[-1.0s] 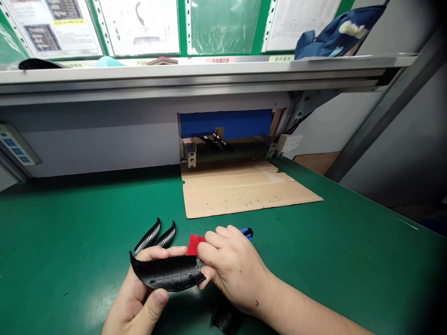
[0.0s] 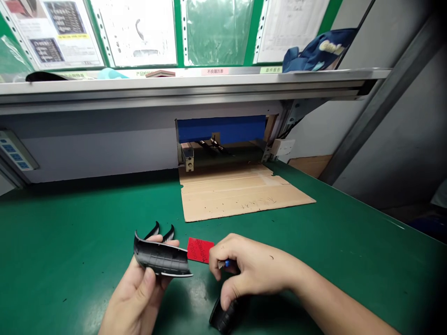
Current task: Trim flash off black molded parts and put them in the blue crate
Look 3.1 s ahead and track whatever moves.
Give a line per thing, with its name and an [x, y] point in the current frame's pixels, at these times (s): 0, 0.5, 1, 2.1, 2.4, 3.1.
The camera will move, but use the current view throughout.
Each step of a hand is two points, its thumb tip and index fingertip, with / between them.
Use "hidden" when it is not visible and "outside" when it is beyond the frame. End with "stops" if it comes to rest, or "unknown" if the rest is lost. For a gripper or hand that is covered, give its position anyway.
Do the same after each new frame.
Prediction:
curved black molded part: [162, 258] [170, 279] [163, 271] [153, 290] hidden hidden
curved black molded part: [226, 315] [200, 297] [179, 254] [165, 269] [164, 273] [165, 275]
blue utility knife: [226, 264] [215, 290] [203, 276] [236, 243] [240, 244] hidden
left hand: [151, 259]/[158, 238] [183, 268]/[186, 258] [186, 283]/[188, 251] [170, 281]/[173, 254] [175, 289]/[176, 259] [173, 288]/[175, 257]
right hand: [217, 312]/[220, 285] [205, 275]/[188, 282] [183, 311]/[186, 268] [188, 293]/[197, 263] [187, 283]/[203, 273] [196, 295]/[207, 290]

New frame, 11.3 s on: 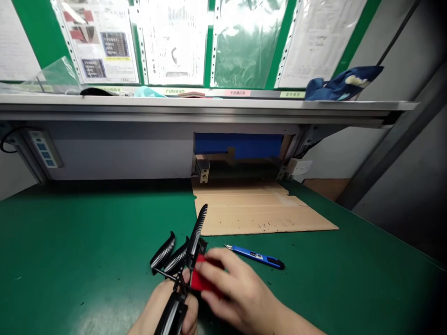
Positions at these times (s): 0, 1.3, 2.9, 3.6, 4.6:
red square pad: [205, 275] [227, 270] [232, 274] stops
cluster of black molded parts: [184, 274] [189, 283] hidden [217, 280] [222, 322]
thin black plastic runner: [170, 275] [176, 287] hidden [207, 272] [217, 304]
left hand: [187, 270]/[183, 323] [195, 277]/[208, 301] outside [203, 282]/[208, 286] [190, 272]/[189, 294]
right hand: [209, 286]/[196, 265] [233, 270]/[209, 270] outside [217, 272]/[218, 257] [244, 281]/[239, 280]

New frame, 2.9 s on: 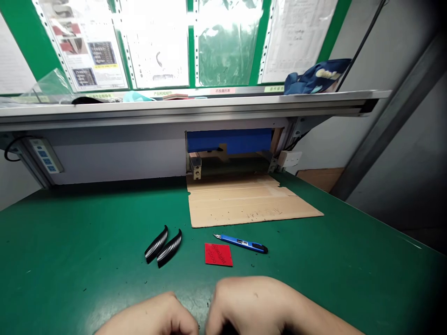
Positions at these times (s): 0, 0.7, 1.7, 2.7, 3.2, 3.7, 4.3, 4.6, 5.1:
blue utility knife: [241, 243] [241, 243] [241, 243] [241, 243] [241, 243] [241, 243] [228, 224] [215, 240] [240, 237]
cluster of black molded parts: hidden [200, 259] [202, 291] [195, 281] [193, 280] [192, 278] [180, 272] [180, 270] [184, 290]
thin black plastic runner: hidden [185, 249] [191, 272] [145, 273] outside hidden hidden hidden hidden
left hand: outside [184, 259]/[190, 263] [173, 251]/[174, 270] [176, 287]/[184, 264] [100, 212]/[100, 205] [188, 282]/[207, 260] [176, 248]/[187, 235] [185, 257]/[188, 279] [195, 271]/[201, 291]
right hand: outside [203, 254]/[203, 241] [226, 260]/[220, 259] [192, 276]/[184, 263] unknown

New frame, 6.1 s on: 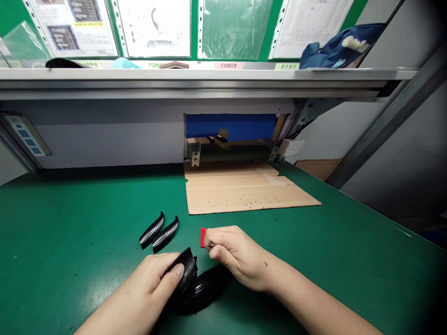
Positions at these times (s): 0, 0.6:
cluster of black molded parts: [178, 282] [175, 267]
left hand: [183, 262]/[189, 261] [176, 246]/[178, 233]
right hand: [212, 251]/[216, 257] [188, 260]/[206, 247]

